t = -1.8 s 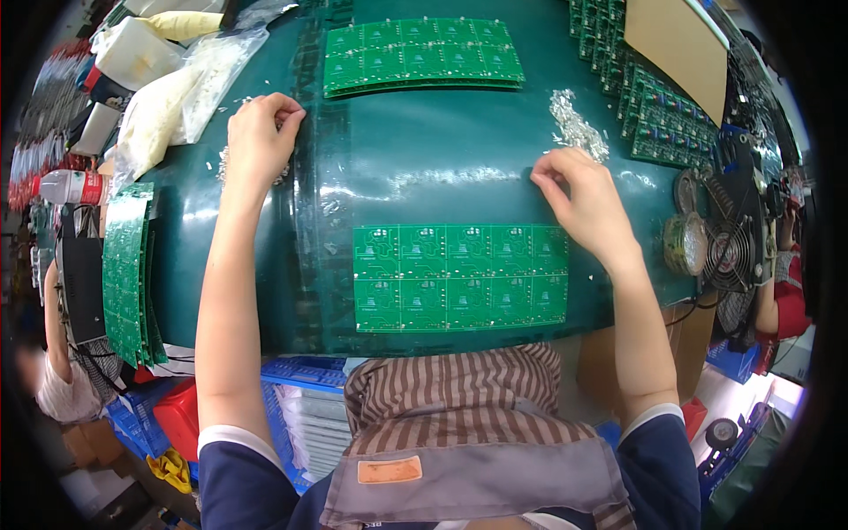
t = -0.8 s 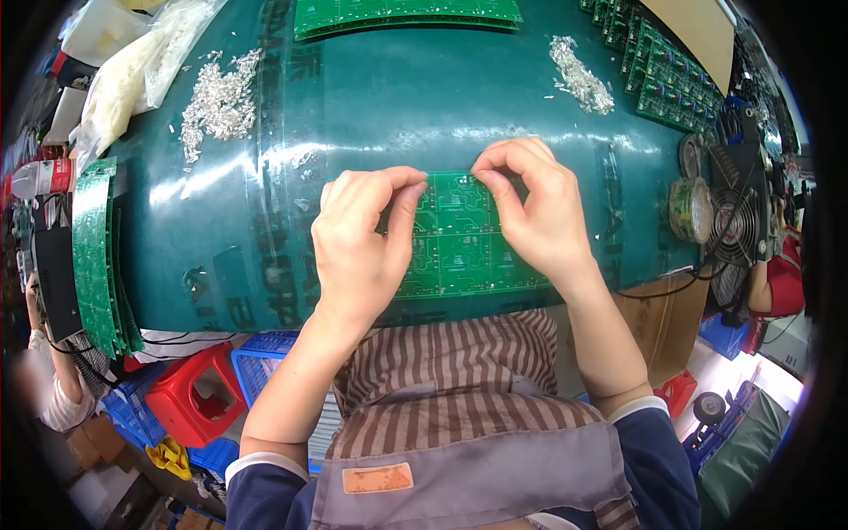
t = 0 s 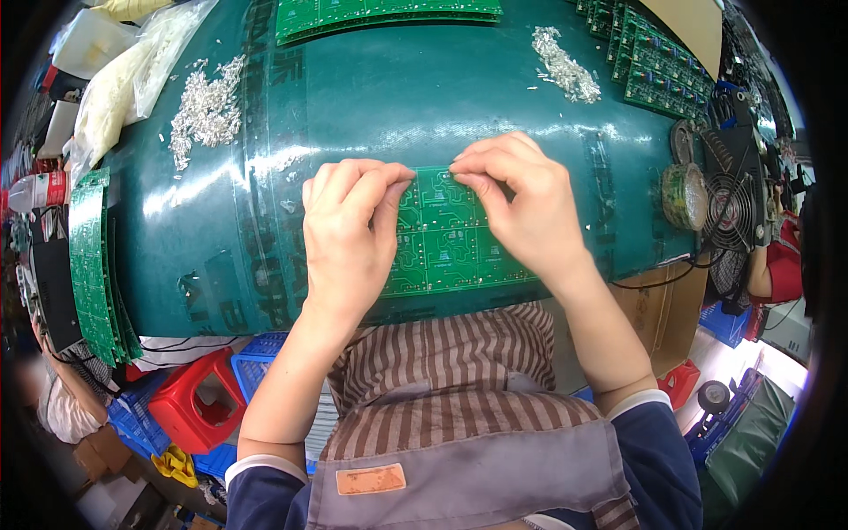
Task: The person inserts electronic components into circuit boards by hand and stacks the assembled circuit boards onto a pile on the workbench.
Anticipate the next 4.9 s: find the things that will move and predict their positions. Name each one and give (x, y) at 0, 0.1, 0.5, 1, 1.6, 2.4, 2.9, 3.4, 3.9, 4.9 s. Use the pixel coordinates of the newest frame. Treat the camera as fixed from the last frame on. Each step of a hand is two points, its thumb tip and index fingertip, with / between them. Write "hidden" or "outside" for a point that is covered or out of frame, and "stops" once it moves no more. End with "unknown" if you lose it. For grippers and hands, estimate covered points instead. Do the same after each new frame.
left hand: (397, 185)/(401, 174) (394, 184)/(398, 173) (390, 179)/(391, 173) (379, 175)/(376, 168) (389, 175)/(389, 170) (244, 122)/(236, 110) (223, 131)/(217, 125) (214, 129)/(208, 126) (281, 161)/(287, 147) (343, 188)/(341, 178)
right hand: (468, 170)/(468, 167) (490, 149)/(483, 142) (538, 88)/(541, 88) (520, 157)/(517, 150) (514, 162)/(512, 153) (522, 171)/(520, 166) (511, 168)/(515, 160) (512, 168)/(517, 161) (512, 169)/(518, 164) (542, 98)/(542, 85)

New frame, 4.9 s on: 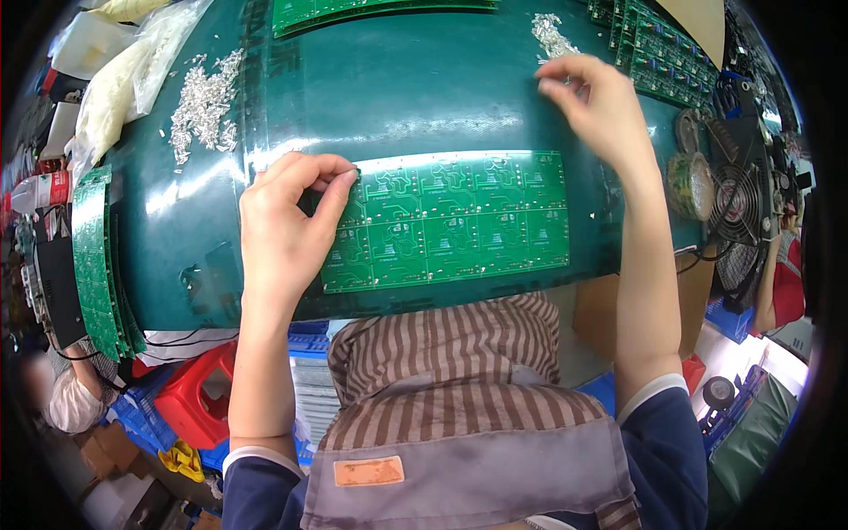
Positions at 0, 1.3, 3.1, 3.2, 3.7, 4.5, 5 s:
left hand: (342, 178)/(340, 168) (326, 174)/(323, 166) (327, 180)/(326, 166) (327, 182)/(325, 165) (318, 190)/(316, 168) (226, 148)/(220, 147) (254, 162)/(255, 154)
right hand: (543, 85)/(544, 72) (552, 159)/(552, 154) stops

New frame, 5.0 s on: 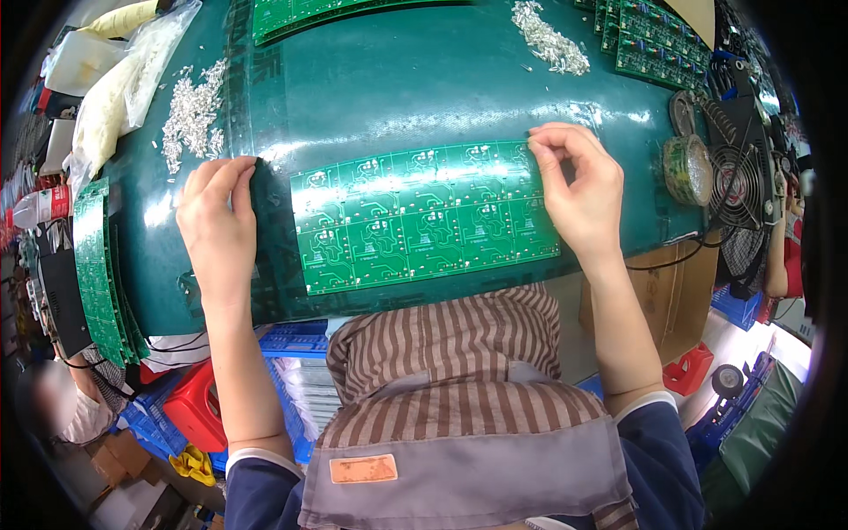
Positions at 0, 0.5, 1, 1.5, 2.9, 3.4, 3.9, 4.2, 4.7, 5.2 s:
left hand: (241, 169)/(242, 161) (255, 165)/(249, 152) (347, 211)/(348, 198) (416, 220)/(419, 211) (421, 226)/(426, 213) (419, 232)/(430, 215) (208, 160)/(202, 158) (212, 168)/(208, 166) (289, 205)/(289, 191) (368, 235)/(370, 226)
right hand: (538, 144)/(538, 139) (574, 120)/(578, 108) (587, 113)/(591, 107) (549, 168)/(551, 162) (503, 205)/(501, 202) (501, 206)/(501, 205) (507, 203)/(513, 199) stops

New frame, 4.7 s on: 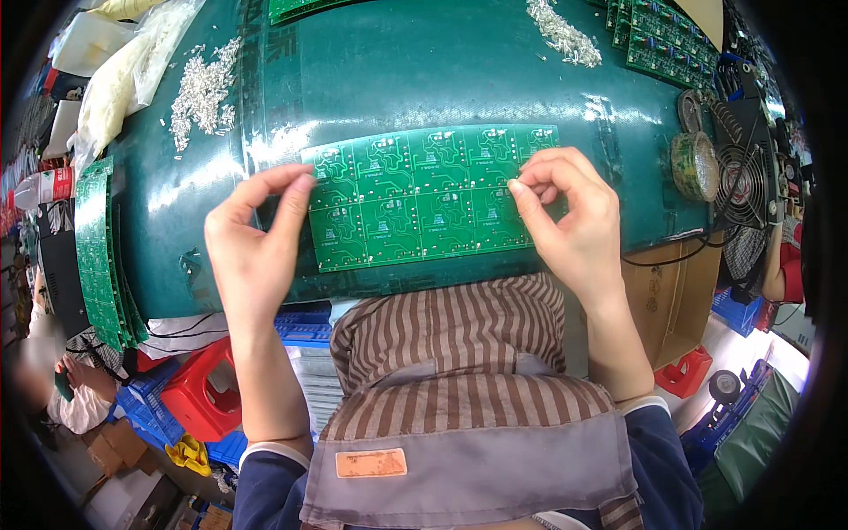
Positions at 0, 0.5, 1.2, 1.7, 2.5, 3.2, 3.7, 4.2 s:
left hand: (301, 182)/(301, 168) (381, 215)/(383, 205) (382, 208)/(380, 201) (381, 206)/(378, 200) (379, 206)/(376, 201) (384, 211)/(380, 205) (378, 214)/(377, 201) (349, 183)/(344, 172)
right hand: (517, 184)/(529, 183) (518, 188)/(529, 185) (517, 196)/(524, 184) (601, 100)/(612, 101) (607, 106)/(610, 102) (562, 187)/(560, 182) (557, 182)/(558, 179) (571, 188)/(574, 186)

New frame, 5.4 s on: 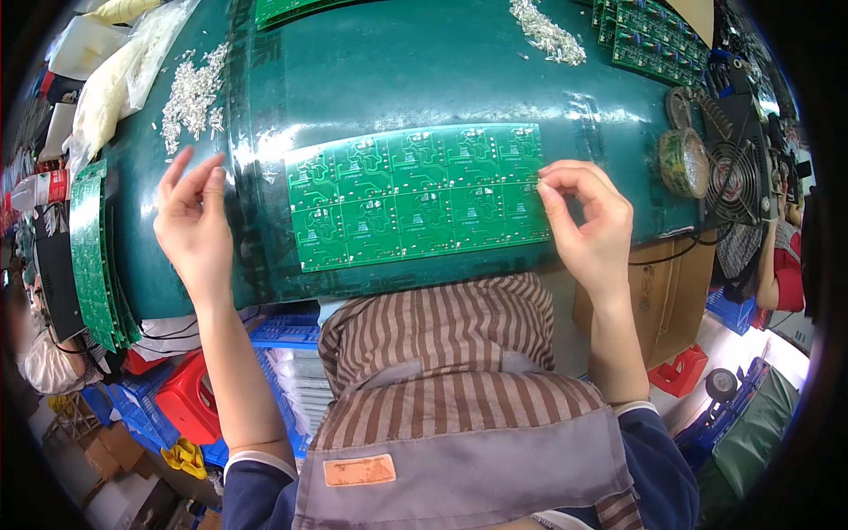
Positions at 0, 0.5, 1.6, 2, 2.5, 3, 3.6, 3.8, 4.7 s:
green circuit board panel: (419, 193) (419, 193) (421, 193) (388, 99) outside outside stops
green circuit board panel: (90, 254) (90, 254) (90, 254) (90, 254) (109, 259) (100, 251) (253, 164) (359, 173) (396, 188)
left hand: (213, 169)/(205, 147) (307, 211)/(306, 203) (324, 220)/(323, 209) (264, 202)/(247, 181) (105, 248)/(68, 242) (109, 255)/(70, 240) (263, 248)/(200, 127) (370, 247)/(348, 111) (218, 126)/(208, 117)
right hand: (544, 185)/(548, 181) (547, 188)/(549, 181) (452, 262)/(414, 136) (457, 154)/(395, 21) outside outside (528, 71)/(536, 63) (524, 66)/(530, 61) (517, 74)/(521, 74)

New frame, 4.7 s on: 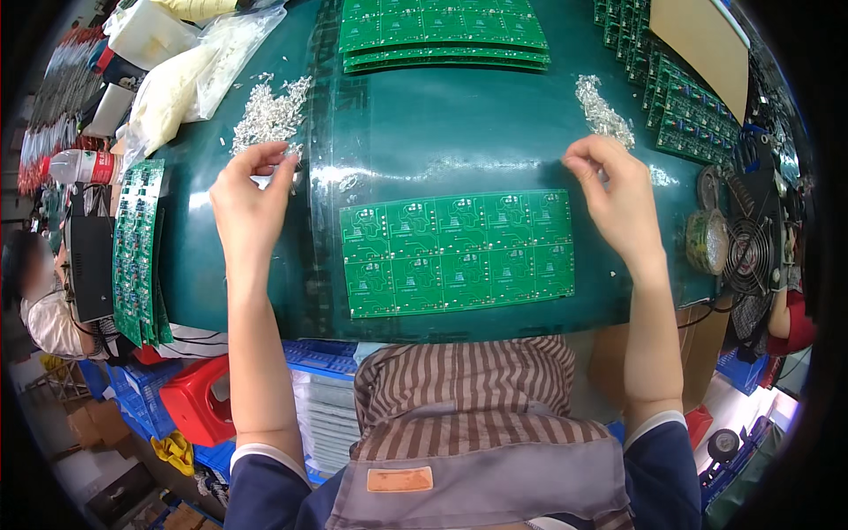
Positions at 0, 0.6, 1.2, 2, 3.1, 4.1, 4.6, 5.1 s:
left hand: (290, 157)/(280, 145) (298, 144)/(293, 137) (270, 133)/(266, 125) (414, 208)/(411, 194) (406, 206)/(404, 198) (402, 203)/(390, 201) (404, 209)/(393, 204) (381, 195)/(371, 182)
right hand: (574, 157)/(578, 156) (492, 194)/(489, 185) (479, 195)/(478, 190) (481, 194)/(478, 190) (479, 199)/(478, 189) (601, 132)/(602, 129) (564, 169)/(560, 161) (532, 193)/(530, 189)

